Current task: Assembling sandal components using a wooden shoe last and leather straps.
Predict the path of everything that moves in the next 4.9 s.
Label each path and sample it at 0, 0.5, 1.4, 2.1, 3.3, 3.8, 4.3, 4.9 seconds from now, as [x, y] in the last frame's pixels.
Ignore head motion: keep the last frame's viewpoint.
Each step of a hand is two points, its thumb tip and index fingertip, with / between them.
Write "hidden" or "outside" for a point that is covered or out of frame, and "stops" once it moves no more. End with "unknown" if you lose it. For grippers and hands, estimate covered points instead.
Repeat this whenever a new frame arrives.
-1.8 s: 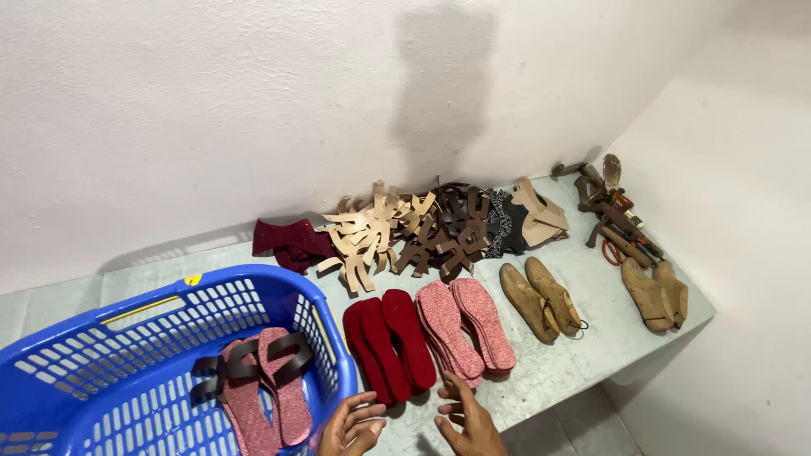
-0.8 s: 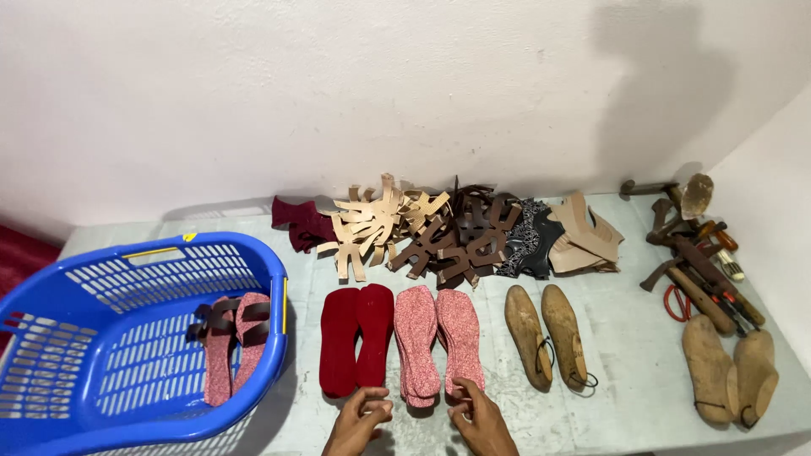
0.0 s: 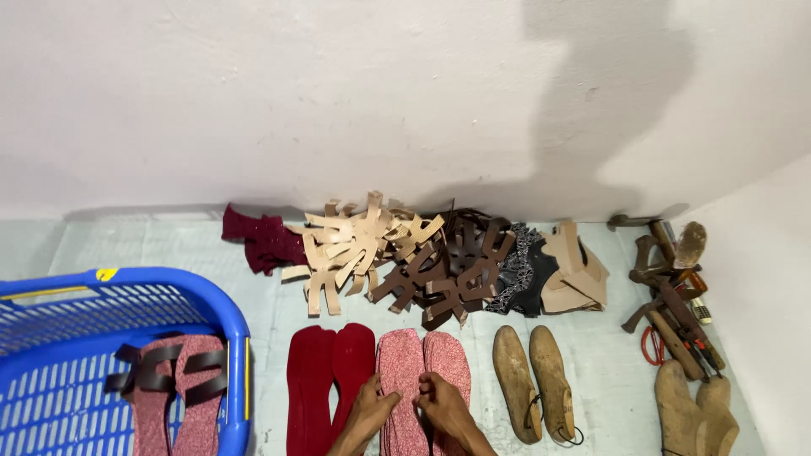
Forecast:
pink speckled insole: [402, 390] [406, 389] [455, 403] [470, 398] [528, 383] [575, 392] [523, 374] [525, 377]
wooden shoe last with black band: [516, 383] [516, 383] [516, 383] [521, 372] [530, 368] [547, 377] [532, 376] [534, 376]
left hand: [398, 393]/[376, 374] [395, 385]/[385, 378] [443, 409]/[434, 396] [465, 418]/[454, 411] [527, 378]/[514, 368] [613, 423]/[530, 356] [602, 446]/[563, 381] [617, 444]/[565, 376]
right hand: [416, 398]/[421, 382] [417, 394]/[425, 375] [524, 430]/[534, 407] [525, 402]/[546, 367] [554, 406]/[556, 344] [554, 418]/[558, 353] [536, 415]/[553, 359] [539, 415]/[547, 355]

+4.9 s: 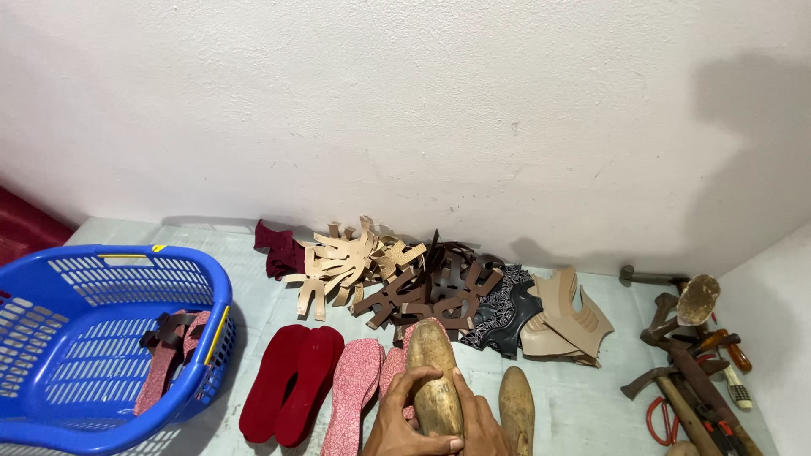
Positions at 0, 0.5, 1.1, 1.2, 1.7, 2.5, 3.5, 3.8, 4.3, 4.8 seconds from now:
pink speckled insole: [411, 374] [408, 355] [407, 361] [415, 364] [442, 399] [424, 374] [437, 361] [439, 368] [429, 365] [436, 378]
wooden shoe last with black band: [435, 384] [412, 372] [391, 362] [390, 367] [417, 397] [406, 385] [419, 366] [420, 371] [410, 373] [413, 390]
dark brown leather strap piece: hidden hidden hidden hidden hidden hidden [426, 310] [426, 314] [445, 306] [466, 323]
left hand: [455, 438]/[437, 373] [421, 385]/[394, 341] [368, 362]/[343, 340] [357, 364]/[342, 343] [382, 388]/[383, 353] [405, 419]/[398, 369] [421, 389]/[420, 372] [418, 397]/[420, 382] [409, 398]/[401, 367] [410, 420]/[402, 376]
right hand: [435, 426]/[460, 370] [447, 427]/[460, 401] [473, 429]/[476, 400] [464, 430]/[471, 401] [465, 409]/[470, 388] [476, 394]/[478, 388] [437, 326]/[431, 293] [441, 322]/[430, 294] [448, 318]/[452, 306] [466, 339]/[467, 328]

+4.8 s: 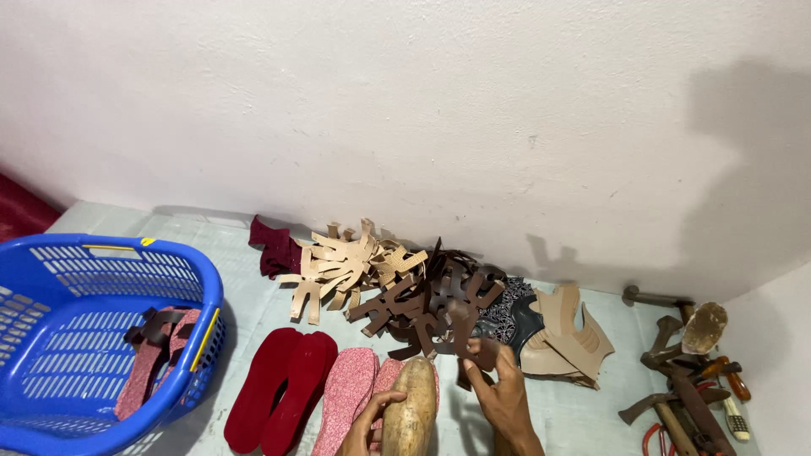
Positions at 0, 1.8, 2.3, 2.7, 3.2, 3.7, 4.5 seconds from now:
pink speckled insole: [435, 399] [443, 398] [443, 388] [463, 386] [473, 395] [473, 400] [490, 406]
wooden shoe last with black band: [411, 412] [418, 452] [420, 445] [425, 440] [428, 442] [431, 445] [440, 444]
dark brown leather strap piece: [469, 345] [429, 419] [425, 413] [428, 415] [431, 420] [432, 426] [444, 418]
right hand: [468, 361]/[470, 349] [461, 425]/[454, 397] [450, 420]/[454, 394] [452, 423]/[457, 378] [452, 434]/[455, 392] [451, 441]/[448, 398] [460, 424]/[457, 399]

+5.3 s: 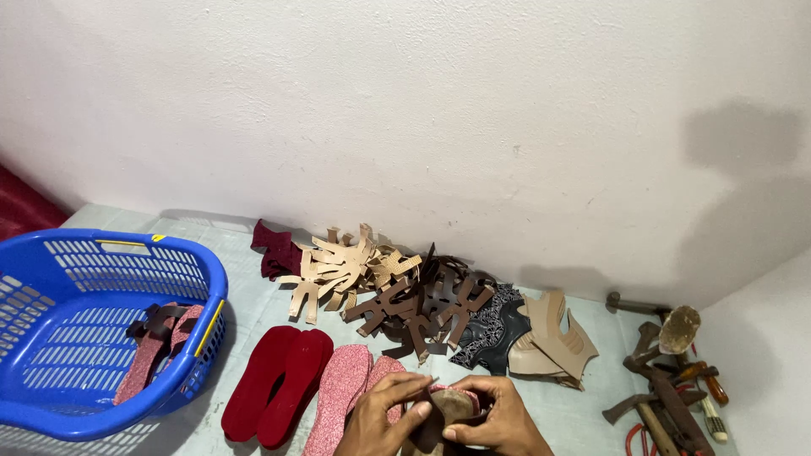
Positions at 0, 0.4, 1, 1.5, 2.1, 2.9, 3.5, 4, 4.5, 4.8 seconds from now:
pink speckled insole: [466, 396] [460, 396] [445, 400] [439, 402] [446, 380] [436, 383] [442, 385] [431, 388] [432, 379] [410, 368]
wooden shoe last with black band: [438, 424] [442, 421] [439, 423] [436, 423] [431, 420] [419, 418] [424, 420] [422, 420] [416, 419] [413, 414]
dark brown leather strap piece: [435, 431] [436, 432] [437, 436] [434, 436] [432, 418] [430, 424] [432, 424] [427, 426] [425, 412] [416, 402]
left hand: [422, 407]/[426, 382] [445, 438]/[434, 388] [438, 450]/[424, 406] [430, 445]/[422, 405] [434, 428]/[424, 382] [411, 430]/[413, 392] [418, 431]/[417, 393] [416, 436]/[418, 400] [414, 422]/[415, 398] [404, 411]/[406, 392]
right hand: [449, 434]/[445, 400] [446, 435]/[444, 401] [443, 437]/[453, 388] [443, 434]/[457, 390] [439, 409]/[453, 375] [463, 385]/[459, 388] [452, 392]/[444, 391] [448, 388]/[438, 365] [454, 387]/[460, 342] [462, 386]/[461, 344]

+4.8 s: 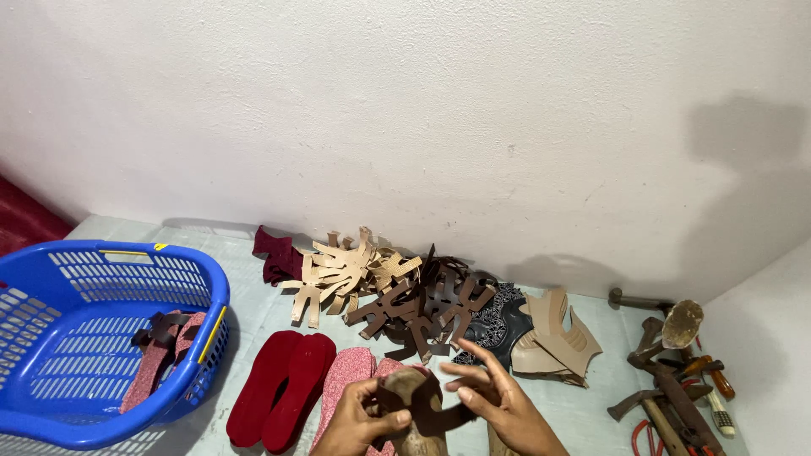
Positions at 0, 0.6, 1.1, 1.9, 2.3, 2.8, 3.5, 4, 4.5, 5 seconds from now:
pink speckled insole: [412, 372] [439, 406] [401, 396] [429, 391] [417, 395] [402, 400] [433, 364] [471, 359] [449, 372] [431, 385]
wooden shoe last with black band: [416, 418] [416, 423] [416, 427] [421, 424] [423, 411] [422, 352] [410, 343] [420, 361] [413, 362] [422, 391]
dark brown leather strap piece: [418, 407] [424, 421] [422, 423] [419, 404] [405, 377] [371, 376] [383, 395] [382, 397] [386, 407] [365, 363]
left hand: [406, 416]/[408, 396] [397, 433]/[407, 405] [398, 437]/[405, 403] [401, 411]/[404, 395] [393, 389]/[396, 382] [362, 359]/[375, 357] [363, 365]/[386, 358] [369, 364]/[390, 360] [377, 379]/[407, 375] [364, 373]/[368, 364]
right hand: [463, 389]/[462, 347] [470, 396]/[465, 403] [448, 396]/[452, 410] [444, 407]/[442, 382] [452, 385]/[448, 382] [418, 438]/[429, 407] [416, 398]/[422, 386] [421, 397]/[438, 372] [416, 397]/[478, 343] [473, 400]/[485, 368]

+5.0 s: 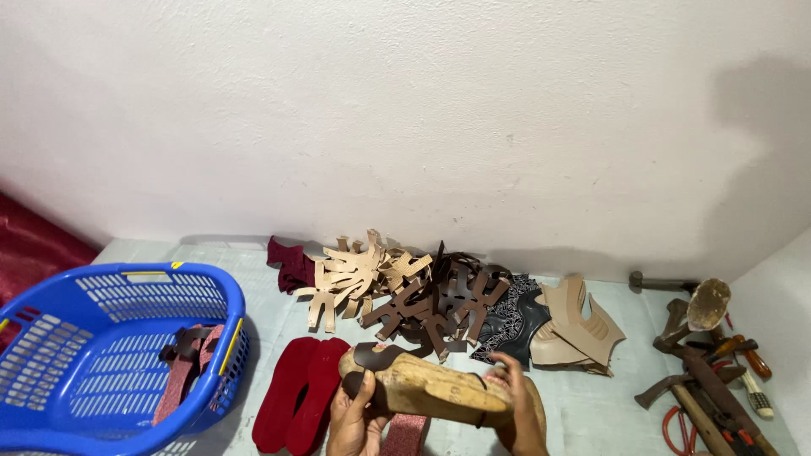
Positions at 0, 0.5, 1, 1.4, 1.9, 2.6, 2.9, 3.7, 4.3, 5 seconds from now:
pink speckled insole: [437, 380] [420, 396] [419, 407] [411, 396] [387, 391] [387, 444] [399, 455] [411, 455] [426, 436] [445, 428]
wooden shoe last with black band: [428, 386] [411, 409] [403, 416] [400, 406] [384, 399] outside outside [484, 422] [479, 405] [480, 394]
dark brown leather strap piece: [369, 364] [379, 376] [379, 386] [356, 372] [351, 373] [371, 411] [364, 416] [391, 422] [406, 401] [437, 410]
left hand: [368, 373]/[372, 364] [373, 395]/[368, 368] [367, 398]/[371, 388] [348, 388]/[353, 383] [348, 389]/[347, 381] [363, 409]/[368, 413] [357, 417]/[362, 422] [383, 423]/[384, 425] [399, 399]/[399, 403] [427, 406]/[420, 394]
right hand: [481, 392]/[491, 358] [496, 414]/[481, 402] [468, 433]/[456, 417] [465, 424]/[460, 396] [486, 411]/[484, 379] outside/[467, 454] outside [466, 454]/[489, 405] [466, 437]/[488, 398] [451, 425]/[451, 391]

